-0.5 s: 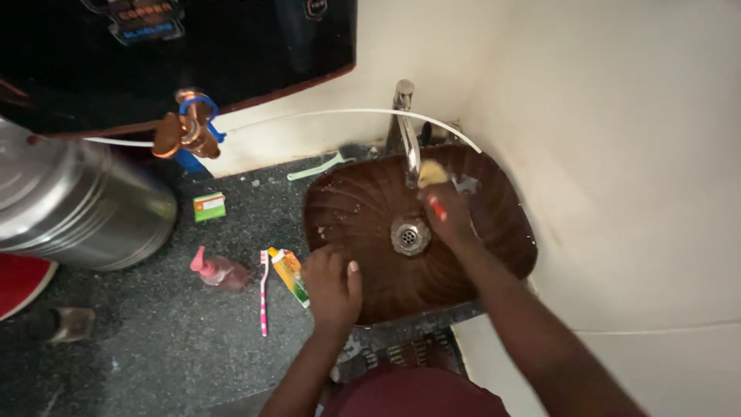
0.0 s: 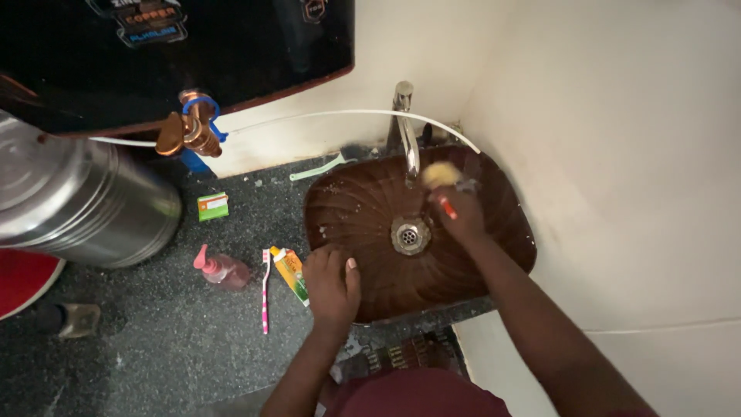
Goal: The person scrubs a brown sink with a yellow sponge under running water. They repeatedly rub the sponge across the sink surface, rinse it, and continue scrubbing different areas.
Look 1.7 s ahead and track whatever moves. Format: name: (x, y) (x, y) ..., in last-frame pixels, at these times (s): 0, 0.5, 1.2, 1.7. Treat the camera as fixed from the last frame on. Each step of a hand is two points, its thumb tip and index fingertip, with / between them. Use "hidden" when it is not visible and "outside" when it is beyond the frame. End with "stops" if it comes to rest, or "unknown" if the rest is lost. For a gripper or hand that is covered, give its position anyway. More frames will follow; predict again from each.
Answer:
yellow scrub brush with red handle: (441, 183) (453, 195) (473, 217) (480, 249)
right hand: (434, 196)/(436, 190) (460, 200)/(458, 200) (478, 221)/(478, 223) (480, 223)/(491, 221)

